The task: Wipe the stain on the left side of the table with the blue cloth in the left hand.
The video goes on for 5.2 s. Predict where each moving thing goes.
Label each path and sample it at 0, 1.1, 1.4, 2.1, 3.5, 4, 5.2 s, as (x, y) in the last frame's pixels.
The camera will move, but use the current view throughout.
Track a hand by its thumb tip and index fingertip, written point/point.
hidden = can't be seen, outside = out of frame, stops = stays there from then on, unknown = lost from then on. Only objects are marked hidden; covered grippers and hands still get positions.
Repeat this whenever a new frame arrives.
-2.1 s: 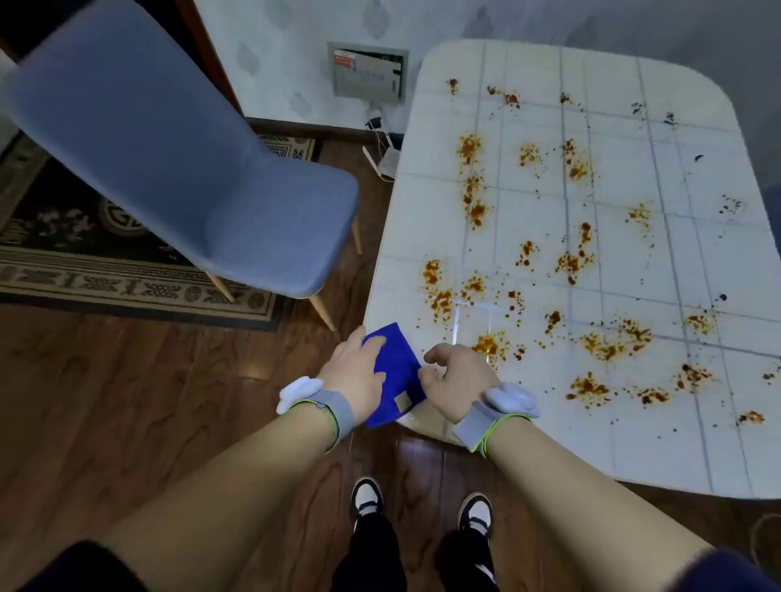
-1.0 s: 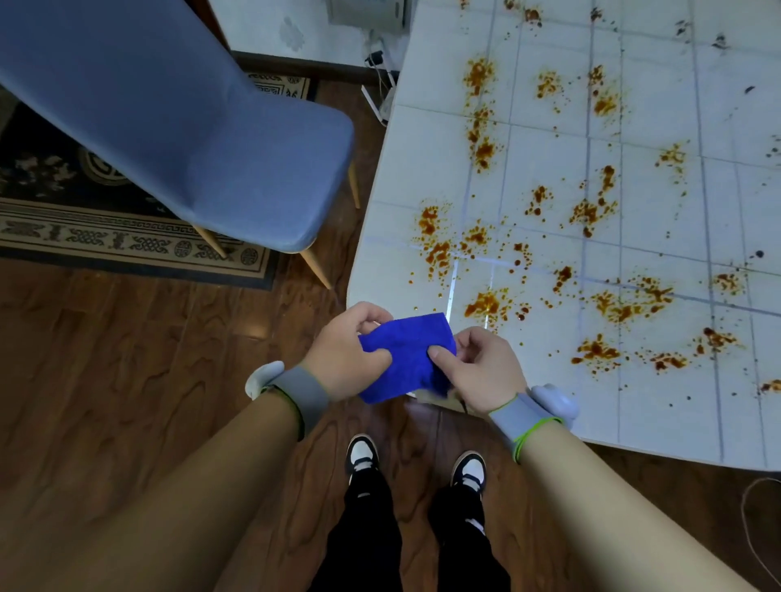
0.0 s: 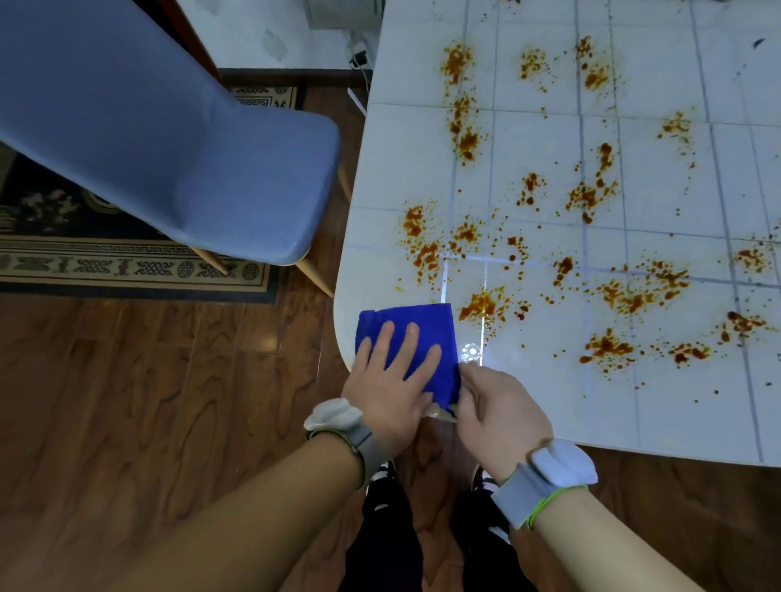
blue cloth: (406, 354) (423, 347) (426, 346) (445, 359) (463, 339) (458, 338) (455, 349)
left hand: (431, 386)/(435, 335) (453, 386)/(446, 334) (459, 379)/(454, 328) (460, 389)/(468, 334) (479, 368)/(492, 322) (466, 366)/(480, 317) (462, 381)/(475, 327)
right hand: (463, 392)/(456, 390) (505, 402)/(499, 391) (506, 402)/(491, 363) (504, 394)/(498, 379) (504, 393)/(499, 378) (503, 397)/(496, 379) (508, 403)/(512, 388)

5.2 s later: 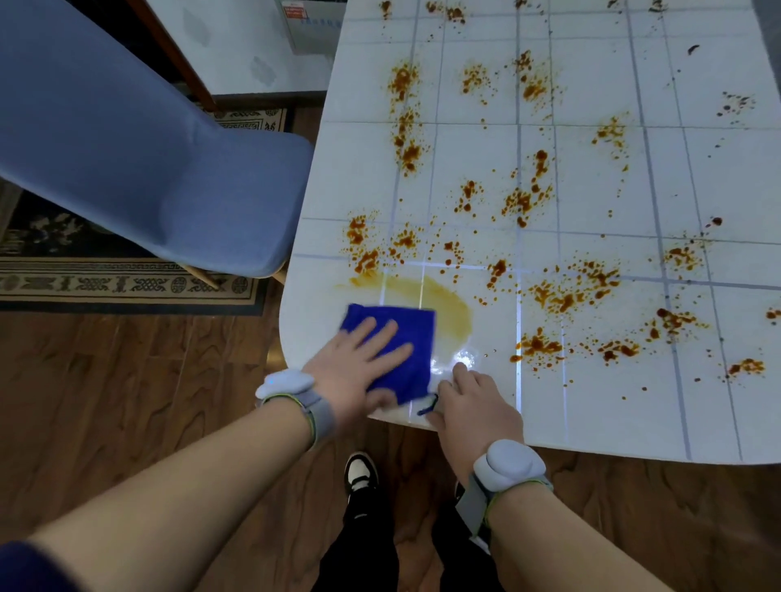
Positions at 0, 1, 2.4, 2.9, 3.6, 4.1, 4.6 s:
blue cloth: (386, 353) (375, 335) (387, 341) (443, 357) (479, 358) (529, 385) (524, 355)
left hand: (393, 383)/(406, 331) (394, 365)/(400, 316) (403, 366)/(405, 320) (472, 388)/(466, 333) (508, 392)/(506, 342) (551, 419)/(562, 369) (548, 383)/(545, 335)
right hand: (433, 404)/(441, 389) (429, 400)/(439, 390) (430, 403)/(439, 398) (536, 411)/(540, 400) (580, 427)/(578, 402) (622, 410)/(617, 382) (661, 418)/(662, 387)

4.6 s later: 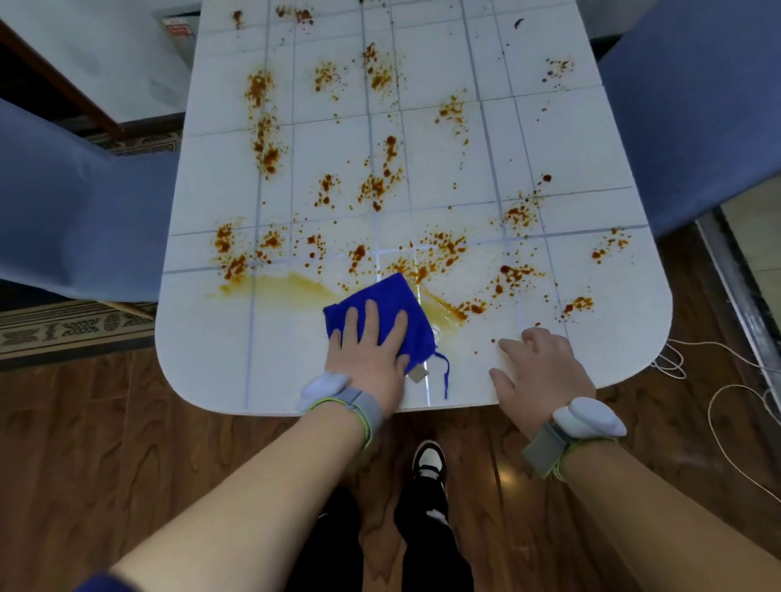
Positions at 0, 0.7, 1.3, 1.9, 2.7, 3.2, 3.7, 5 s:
blue cloth: (379, 327) (414, 310) (475, 335) (532, 335) (554, 297) (580, 308) (573, 286) (610, 283)
left hand: (403, 349)/(399, 305) (434, 334)/(431, 291) (489, 361)/(503, 318) (556, 361)/(560, 314) (587, 325)/(585, 282) (589, 335)/(600, 294) (598, 312)/(601, 270) (612, 308)/(632, 276)
right hand: (493, 362)/(500, 335) (521, 356)/(528, 331) (543, 341)/(549, 326) (599, 350)/(614, 304) (613, 360)/(624, 313) (612, 345)/(626, 297) (613, 358)/(628, 313) (617, 353)/(631, 313)

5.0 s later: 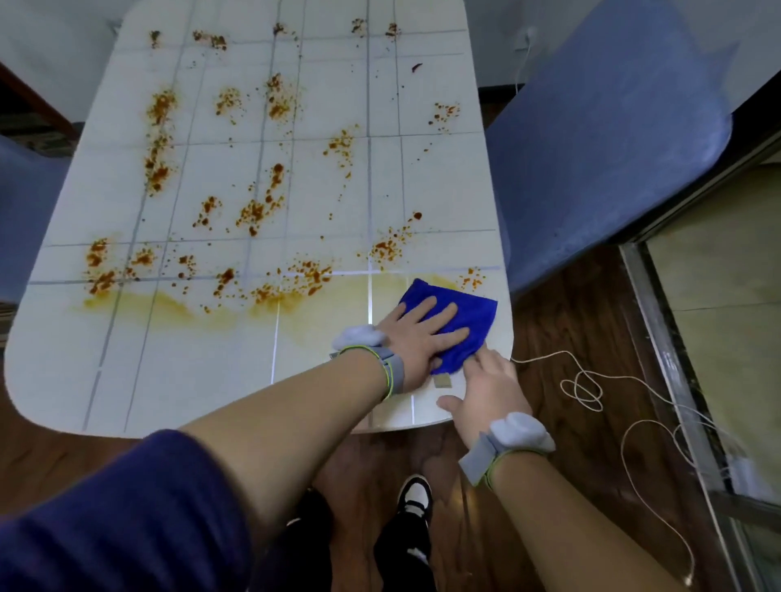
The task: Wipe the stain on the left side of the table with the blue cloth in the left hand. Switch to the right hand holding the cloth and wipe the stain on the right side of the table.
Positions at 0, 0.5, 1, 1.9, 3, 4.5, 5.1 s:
blue cloth: (443, 325) (406, 338) (415, 369) (426, 339) (402, 365) (225, 360) (141, 342)
left hand: (442, 350)/(465, 319) (424, 369)/(431, 324) (390, 346)/(387, 324) (339, 402)/(336, 371) (327, 402)/(314, 350) (150, 408)/(132, 352) (70, 401)/(51, 351)
right hand: (435, 394)/(459, 355) (435, 394)/(461, 346) (442, 342)/(450, 322) (434, 391)/(431, 356) (379, 390)/(384, 351) (186, 388)/(209, 354) (114, 371)/(124, 337)

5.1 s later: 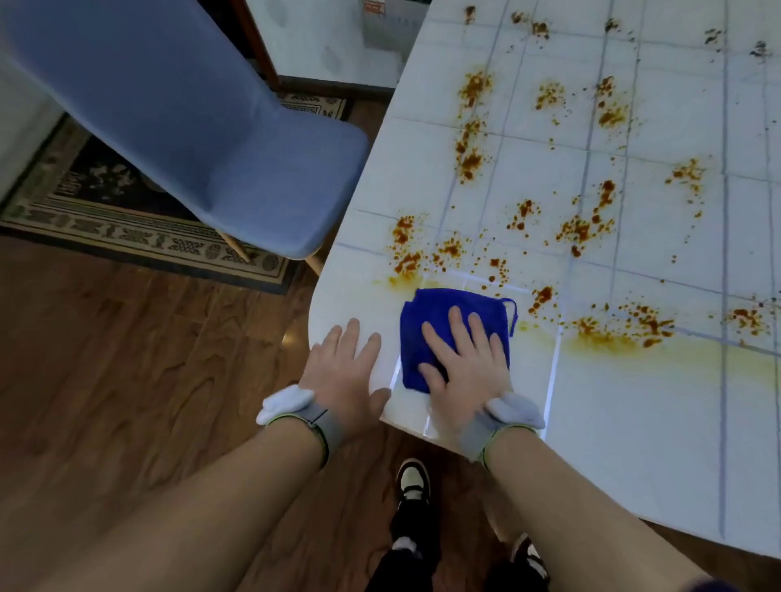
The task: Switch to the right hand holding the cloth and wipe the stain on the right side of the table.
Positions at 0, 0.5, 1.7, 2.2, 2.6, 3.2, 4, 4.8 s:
blue cloth: (455, 341) (377, 337) (375, 337) (402, 322) (401, 232) (391, 285) (385, 252) (389, 248)
left hand: (391, 384)/(377, 325) (345, 357)/(333, 321) (351, 315)/(351, 305) (363, 305)/(380, 289) (363, 262)/(372, 247) (418, 300)/(416, 259) (410, 273)/(413, 233) (419, 267)/(418, 228)
right hand: (428, 364)/(432, 328) (354, 370)/(351, 335) (389, 347)/(387, 331) (421, 307)/(433, 304) (438, 269)/(435, 254) (455, 366)/(458, 347) (435, 360)/(438, 328) (442, 356)/(441, 324)

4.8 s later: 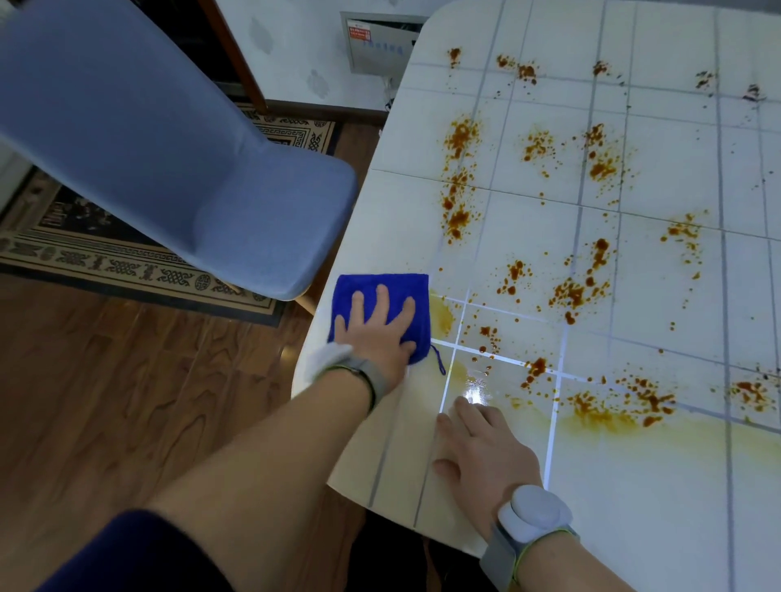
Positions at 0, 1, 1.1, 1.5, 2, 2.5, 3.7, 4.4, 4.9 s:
blue cloth: (379, 320) (403, 323) (399, 321) (448, 356) (450, 350) (459, 350) (553, 425) (573, 443) (573, 427)
left hand: (411, 341)/(410, 297) (419, 351)/(427, 304) (433, 343)/(430, 298) (480, 389)/(483, 338) (466, 383)/(474, 328) (490, 385)/(494, 335) (562, 469)/(589, 414) (588, 494)/(612, 442) (583, 468)/(609, 414)
right hand: (437, 452)/(436, 410) (436, 453)/(434, 403) (450, 450)/(445, 410) (506, 489)/(506, 453) (507, 509)/(507, 462) (505, 502)/(506, 460) (613, 496)/(618, 464) (617, 504)/(616, 474) (650, 500)/(671, 466)

